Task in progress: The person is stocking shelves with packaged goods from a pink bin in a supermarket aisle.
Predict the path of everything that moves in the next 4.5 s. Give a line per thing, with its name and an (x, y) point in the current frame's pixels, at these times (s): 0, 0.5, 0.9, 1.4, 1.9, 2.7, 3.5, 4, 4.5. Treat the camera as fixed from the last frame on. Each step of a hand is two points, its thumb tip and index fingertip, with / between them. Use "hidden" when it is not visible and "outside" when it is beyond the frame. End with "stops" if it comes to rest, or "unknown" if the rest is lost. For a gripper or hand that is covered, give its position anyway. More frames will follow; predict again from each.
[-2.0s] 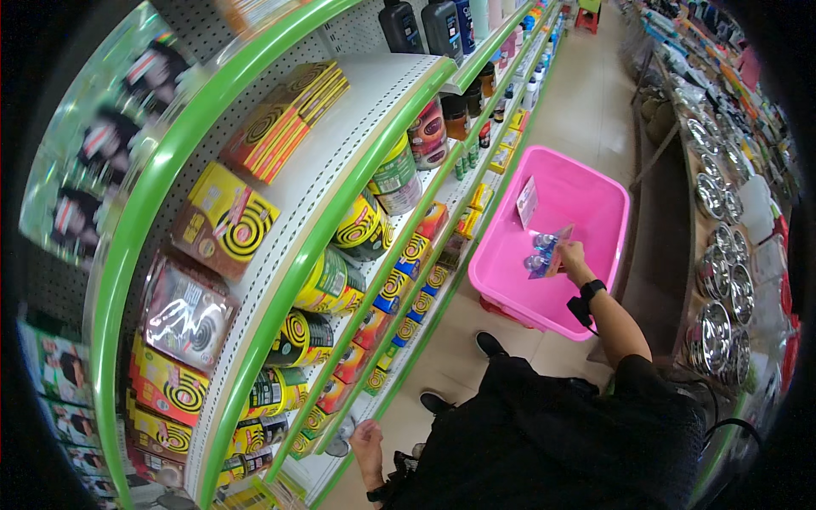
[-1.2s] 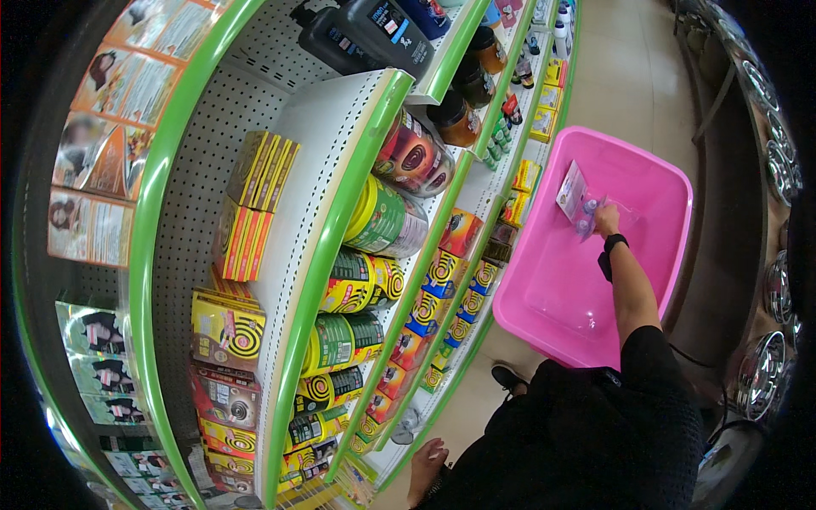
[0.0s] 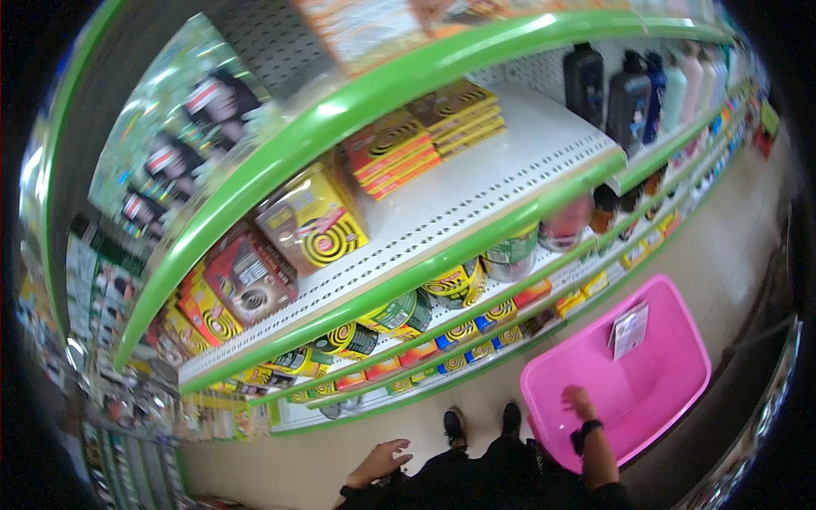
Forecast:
yellow and brown mosquito coil boxes: (312, 222) (312, 222) (312, 222) (312, 222) (312, 222) (347, 255) (374, 326) (508, 372) (524, 394)
left hand: (412, 456)/(409, 444) (429, 430)/(426, 414) (428, 426)/(424, 411) (420, 422)/(414, 408) (422, 423)/(416, 410) (413, 431)/(409, 417) (412, 429)/(410, 414) (397, 405)/(400, 388) (406, 392)/(412, 375)
right hand: (572, 391)/(566, 388) (584, 372)/(582, 370) (570, 359)/(568, 355) (511, 325)/(507, 314) (454, 303)/(446, 296) (386, 224)/(347, 182) (445, 325)/(406, 298) (509, 405)/(526, 387) (527, 409)/(533, 400)

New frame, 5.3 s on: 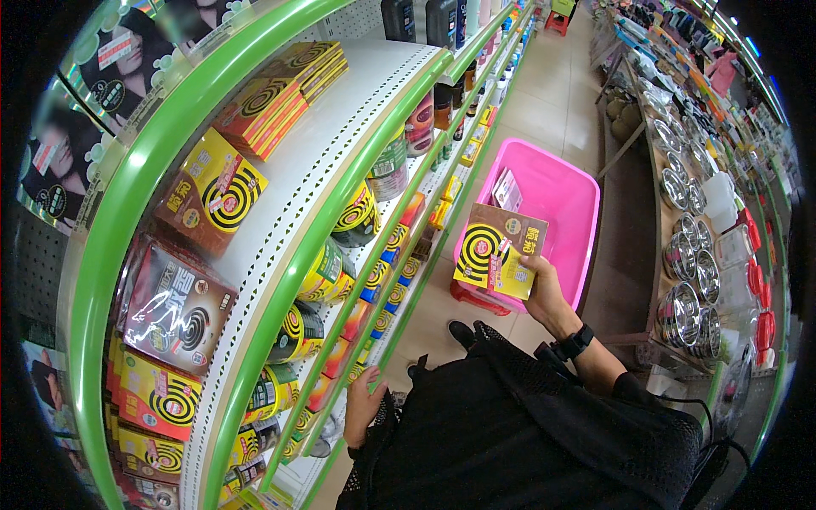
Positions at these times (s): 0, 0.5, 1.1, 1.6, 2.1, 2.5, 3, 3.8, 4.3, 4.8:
yellow and brown mosquito coil boxes: (500, 251) (523, 241) (506, 256) (480, 229) (478, 229) (481, 230) (511, 231) (504, 223) stops
yellow and brown mosquito coil boxes: (212, 193) (212, 193) (212, 193) (212, 193) (212, 193) (212, 193) (212, 193) (220, 231) (232, 229) (267, 243)
left hand: (386, 383)/(376, 368) (386, 386)/(377, 370) (378, 388)/(364, 375) (388, 402)/(372, 388) (395, 401)/(379, 386) (396, 400)/(382, 385) (378, 350)/(364, 331) (227, 230)/(185, 190) (222, 233)/(201, 195) (265, 261)/(260, 233)
right hand: (522, 257)/(506, 247) (543, 251)/(527, 241) (508, 244)/(503, 246) (469, 231)/(468, 239) (473, 229)/(477, 236) (481, 227)/(483, 234) (481, 237)/(476, 240) (500, 227)/(500, 214) (506, 241)/(501, 235) (502, 249)/(495, 250)

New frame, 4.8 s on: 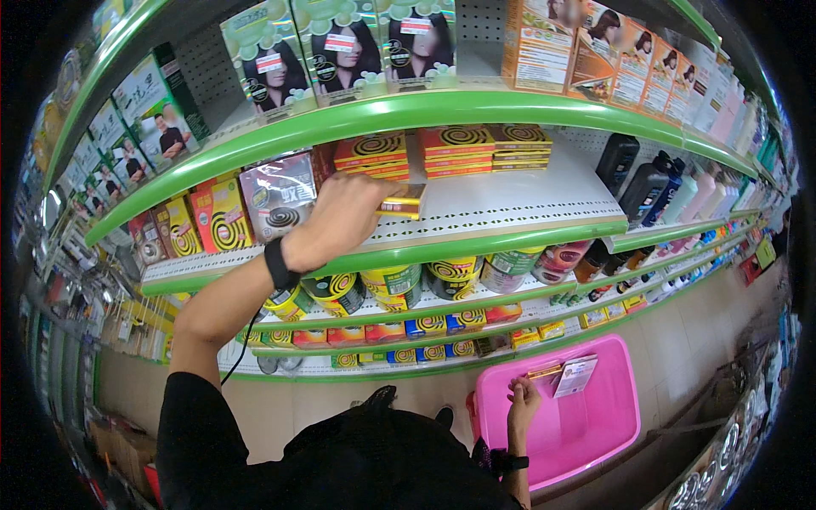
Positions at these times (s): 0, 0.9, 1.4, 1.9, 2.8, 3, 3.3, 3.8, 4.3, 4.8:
yellow and brown mosquito coil boxes: (386, 200) (521, 381) (526, 393) (535, 375) (547, 380) stops
red and brown mosquito coil box: (279, 198) (279, 198) (279, 198) (279, 198) (279, 198) (279, 198) (287, 211) (305, 213) (301, 223) (296, 231)
left hand: (376, 208)/(392, 193) (501, 388)/(509, 391) (506, 387)/(516, 392) (477, 376)/(492, 366) (438, 348)/(442, 328) (359, 284)/(355, 258) (286, 215)/(269, 163) (293, 217)/(278, 166) (284, 235)/(283, 213) (274, 246)/(286, 224)
right hand: (520, 387)/(517, 383) (515, 409)/(525, 407) (510, 400)/(502, 393) (515, 393)/(518, 386) (526, 395)/(524, 392) (519, 373)/(523, 367) (507, 343)/(505, 335) (483, 364)/(478, 358) (468, 368)/(463, 363) (433, 357)/(430, 350)

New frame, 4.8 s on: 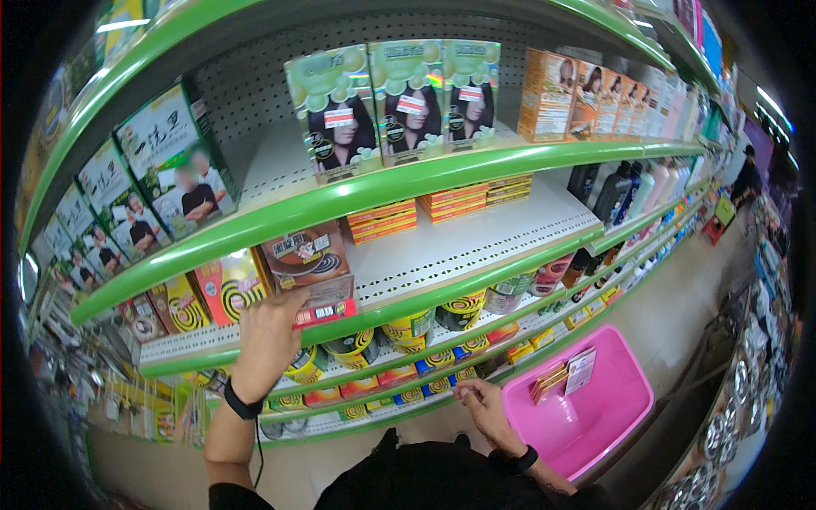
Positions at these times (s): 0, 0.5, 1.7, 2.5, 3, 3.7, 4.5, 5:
red and brown mosquito coil box: (315, 305) (371, 335) (521, 403) (559, 370) (549, 372) (566, 389) stops
red and brown mosquito coil box: (306, 256) (306, 256) (306, 256) (306, 256) (306, 256) (306, 256) (316, 279) (327, 269)
left hand: (293, 325)/(302, 300) (329, 359)/(343, 331) (507, 398)/(514, 397) (539, 392)/(552, 388) (517, 387)/(529, 374) (539, 406)/(542, 391) (309, 297)/(289, 257) (318, 269)/(303, 222)
right hand: (465, 390)/(459, 385) (474, 370)/(472, 361) (505, 421)/(515, 409) (531, 388)/(534, 391) (535, 377)/(533, 384) (541, 408)/(542, 404) (441, 400)/(433, 387) (435, 404)/(426, 389)

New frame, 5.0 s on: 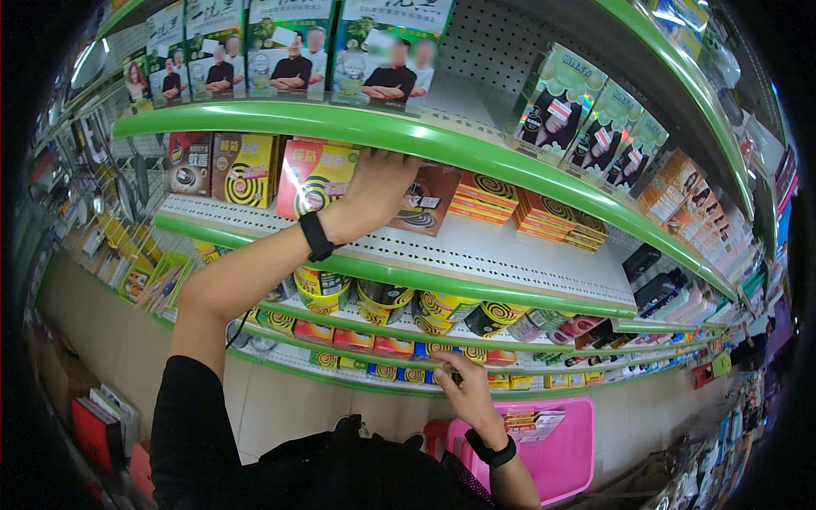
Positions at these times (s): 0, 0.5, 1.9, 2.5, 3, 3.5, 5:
red and brown mosquito coil box: (414, 199) (412, 201) (516, 427) (519, 409) (521, 412) (514, 410) hidden
left hand: (403, 195)/(421, 146) (381, 198)/(401, 189) (509, 414)/(510, 419) (495, 403)/(510, 413) (491, 396)/(508, 408) (477, 406)/(498, 404) (494, 331)/(490, 326)
right hand: (436, 373)/(435, 356) (431, 357)/(433, 336) (492, 428)/(493, 433) (491, 397)/(495, 406) (495, 398)/(495, 414) (493, 405)/(489, 414) (537, 419)/(535, 384)

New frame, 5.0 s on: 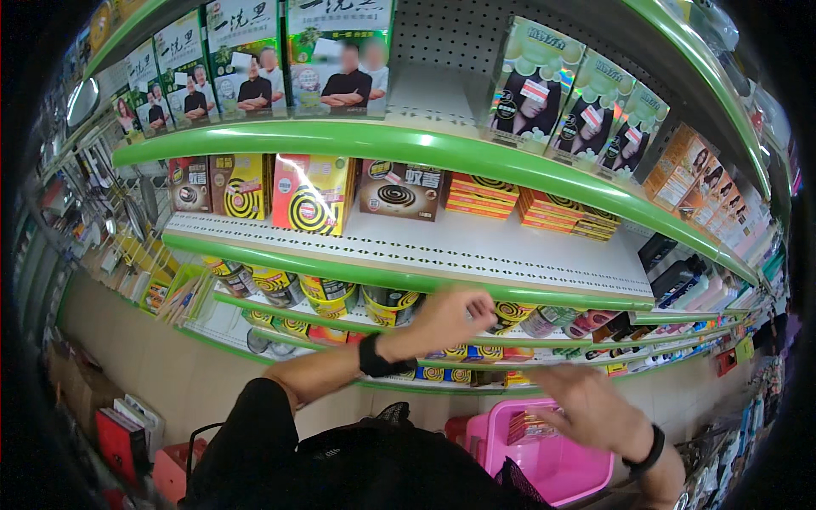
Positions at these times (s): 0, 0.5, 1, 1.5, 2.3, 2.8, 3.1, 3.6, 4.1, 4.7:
red and brown mosquito coil box: (400, 190) (397, 191) (413, 193) (406, 226) (529, 388) (533, 435) (534, 431) (524, 418) stops
left hand: (495, 330)/(493, 325) (408, 189)/(410, 152) (394, 197)/(404, 166) (384, 239)/(403, 223) (513, 390)/(524, 388) (530, 425)/(534, 427) (521, 431)/(537, 437) (497, 413)/(520, 413) (491, 421)/(500, 412) (490, 415)/(500, 401)
right hand: (537, 422)/(534, 386) (455, 199)/(464, 164) (434, 206)/(442, 173) (434, 252)/(435, 231) (510, 415)/(530, 401) (518, 444)/(520, 445) (508, 437)/(503, 442) (513, 414)/(505, 421) (512, 410)/(506, 418) (508, 419)/(503, 423)

